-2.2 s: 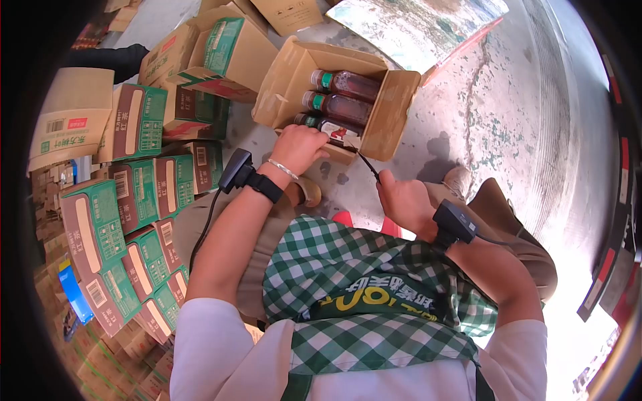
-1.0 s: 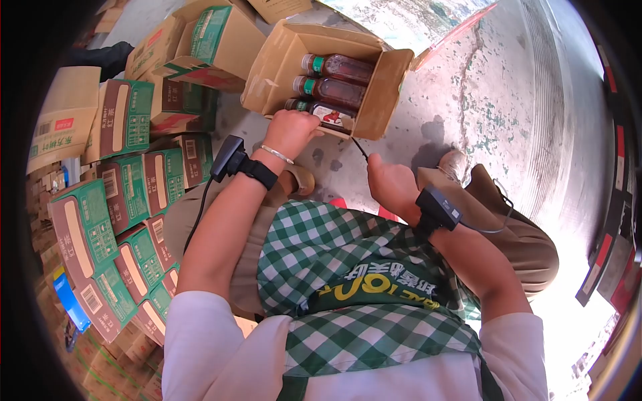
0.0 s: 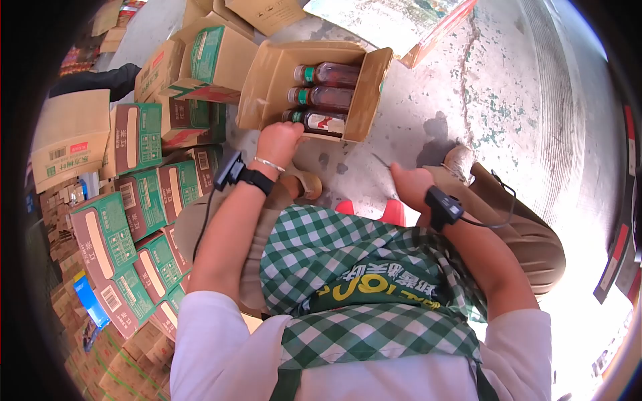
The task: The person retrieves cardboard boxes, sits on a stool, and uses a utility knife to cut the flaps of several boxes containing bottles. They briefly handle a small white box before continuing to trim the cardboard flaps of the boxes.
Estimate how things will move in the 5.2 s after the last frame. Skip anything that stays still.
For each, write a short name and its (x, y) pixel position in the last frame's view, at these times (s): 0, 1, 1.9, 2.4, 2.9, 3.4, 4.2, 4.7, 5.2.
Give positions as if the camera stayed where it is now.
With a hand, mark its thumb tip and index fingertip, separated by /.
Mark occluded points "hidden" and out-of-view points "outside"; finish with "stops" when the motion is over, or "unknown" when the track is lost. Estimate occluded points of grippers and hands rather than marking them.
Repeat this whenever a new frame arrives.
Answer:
black utility knife: (384, 163) (402, 122) (410, 130) (468, 78) (401, 135) (396, 128) (398, 131) (395, 132) (412, 142)
open cardboard box of tea bottles: (316, 92) (335, 76) (335, 78) (323, 77) (329, 88) stops
left hand: (307, 139)/(299, 136) (342, 126)/(330, 123) (340, 130)/(329, 129) (387, 96)/(378, 71) (352, 145)/(343, 130) (349, 132)/(340, 131) (347, 133)/(341, 134) (346, 133)/(341, 134) (336, 140)/(334, 131)
right hand: (401, 175)/(402, 172) (413, 138)/(419, 137) (427, 144)/(427, 138) (462, 96)/(466, 104) (414, 163)/(423, 151) (416, 150)/(417, 145) (421, 153)/(422, 148) (415, 149)/(415, 144) (426, 152)/(429, 148)

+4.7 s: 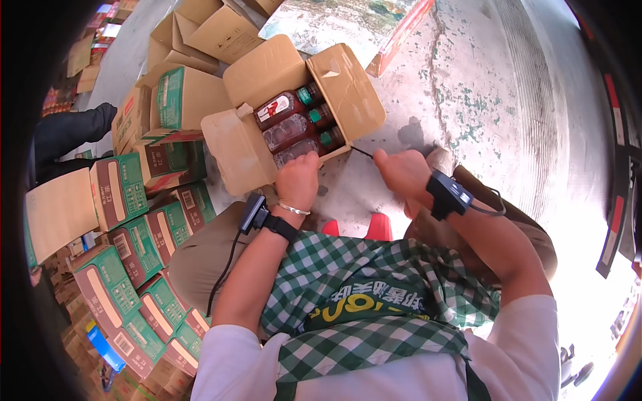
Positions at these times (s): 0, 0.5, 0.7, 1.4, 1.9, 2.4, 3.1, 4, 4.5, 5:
black utility knife: (366, 153) (386, 159) (424, 109) (384, 142) (393, 141) (384, 142) (388, 141) (370, 87) (593, 79) (545, 47)
open cardboard box of tea bottles: (294, 116) (290, 118) (287, 115) (302, 121) (303, 125) (303, 128) (302, 128) (309, 135) (478, 107) (487, 28)
left hand: (317, 163)/(312, 164) (308, 172)/(305, 163) (314, 161)/(308, 151) (332, 168)/(321, 166) (330, 167)/(322, 166) (330, 170)/(324, 165) (326, 174)/(327, 167) (272, 189)/(281, 192) (388, 70)/(380, 108) (443, 9)/(441, 25)
right hand: (389, 168)/(388, 162) (401, 166)/(404, 162) (424, 129)/(429, 131) (407, 160)/(408, 154) (414, 154)/(412, 148) (406, 163)/(405, 149) (406, 152)/(406, 148) (383, 108)/(395, 110) (581, 109)/(585, 128) (539, 59)/(539, 65)

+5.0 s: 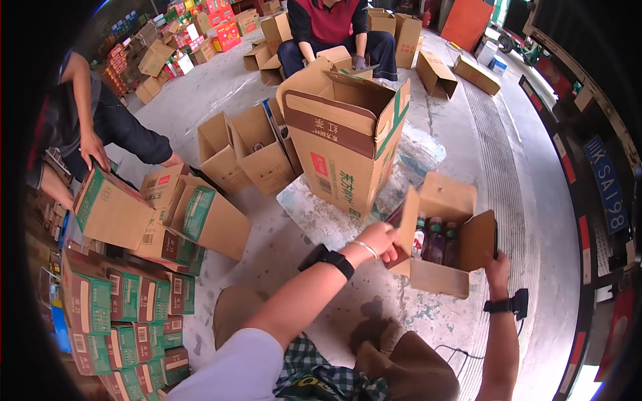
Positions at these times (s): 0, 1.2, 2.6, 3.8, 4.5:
black utility knife: (496, 241) (398, 127) (267, 288) (327, 330) (353, 308)
open cardboard box of tea bottles: (343, 135) (303, 187) (252, 297) (268, 270) (284, 266)
left hand: (398, 233)/(394, 244) (213, 171)/(227, 199) (196, 309)/(213, 316) (269, 294)/(282, 299) (75, 314)/(57, 309)
right hand: (485, 254)/(485, 259) (365, 169)/(361, 180) (268, 321)/(275, 321) (336, 343)/(334, 337) (359, 318)/(359, 310)

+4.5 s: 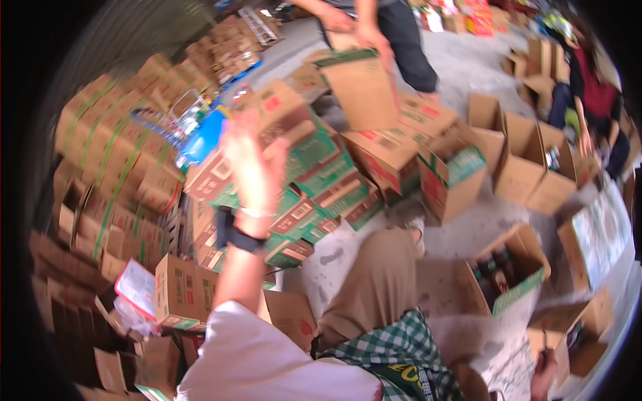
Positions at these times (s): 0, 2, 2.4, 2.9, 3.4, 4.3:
black utility knife: (545, 346) hidden (563, 353) (518, 340) (530, 349) (516, 333)
left hand: (289, 144)/(264, 113) (599, 249)/(610, 242) (508, 327)/(516, 319) (479, 312)/(494, 296) (500, 311)/(529, 301) (506, 317)/(504, 310)
right hand: (544, 356)/(544, 350) (563, 382)/(565, 375) (553, 371)/(554, 366) (516, 357)/(521, 355) (527, 365)/(529, 360) (516, 351)/(518, 349)

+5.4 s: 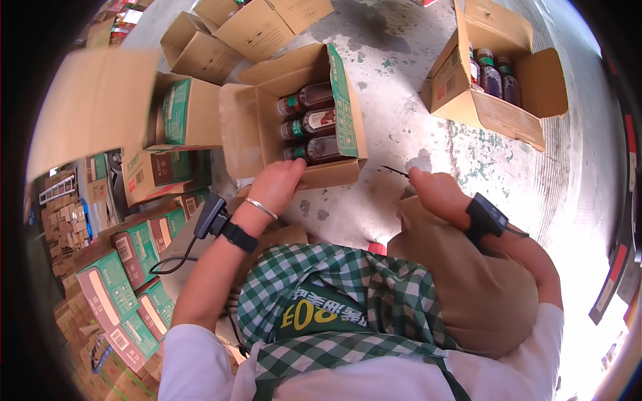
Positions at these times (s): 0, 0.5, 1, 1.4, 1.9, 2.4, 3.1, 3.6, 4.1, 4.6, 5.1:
black utility knife: (398, 171) (398, 186) (397, 201) (431, 172) (431, 177) (422, 171) (468, 183) (432, 184) (430, 166) stops
open cardboard box of tea bottles: (296, 120) (336, 142) (344, 131) (344, 124) (344, 127) (346, 126) (372, 116) (357, 115) (356, 117) (355, 120) (352, 121)
left hand: (308, 175)/(302, 169) (397, 165)/(392, 158) (348, 185)/(334, 182) (374, 176)/(361, 175) (373, 178)/(364, 179) (372, 182)/(362, 178) (394, 145)/(406, 121) (374, 174)/(365, 166) (380, 174)/(368, 171) (378, 175)/(369, 169) (371, 177)/(367, 171)
right hand: (421, 184)/(421, 180) (475, 171)/(473, 170) (411, 228)/(417, 221) (454, 193)/(453, 187) (452, 195)/(449, 188) (443, 190)/(441, 183) (473, 206)/(479, 203) (446, 202)/(453, 200) (451, 187)/(455, 186) (442, 186)/(448, 185) (442, 186)/(447, 183)

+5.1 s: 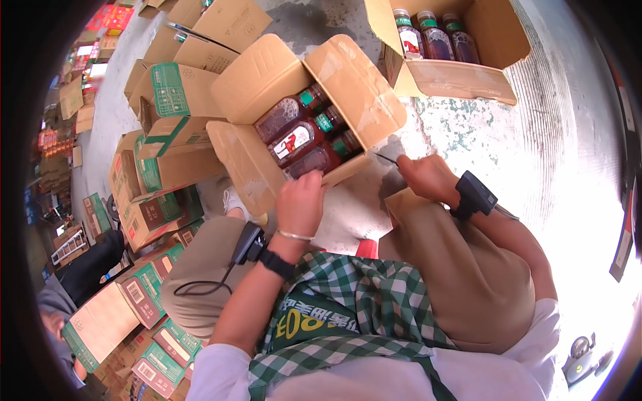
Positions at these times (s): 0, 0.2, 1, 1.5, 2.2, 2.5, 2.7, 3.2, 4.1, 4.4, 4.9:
black utility knife: (388, 159) (423, 139) (375, 171) (387, 155) (384, 151) (387, 152) (395, 156) (445, 122) (389, 125) (392, 117) (370, 151)
open cardboard box of tea bottles: (304, 128) (289, 130) (297, 124) (298, 129) (297, 128) (298, 128) (299, 127) (305, 134) outside stops
cardboard tea box with green flap: (181, 103) (181, 103) (181, 103) (181, 103) (181, 103) (181, 103) (181, 103) (181, 103) (175, 103) (185, 118) (303, 138)
left hand: (323, 183)/(318, 178) (314, 181)/(310, 169) (310, 186)/(296, 180) (329, 174)/(316, 177) (328, 178)/(319, 173) (327, 179)/(320, 172) (325, 184)/(322, 169) (333, 212)/(336, 198) (175, 95)/(163, 103) (211, 137)/(201, 143) (268, 186)/(263, 175)
right hand: (406, 172)/(411, 168) (433, 160)/(438, 159) (393, 192)/(400, 185) (404, 172)/(412, 170) (401, 167)/(408, 165) (403, 167)/(409, 164) (410, 168)/(416, 166) (444, 144)/(444, 151) (402, 144)/(399, 149) (405, 143)/(402, 149) (388, 180)/(393, 175)

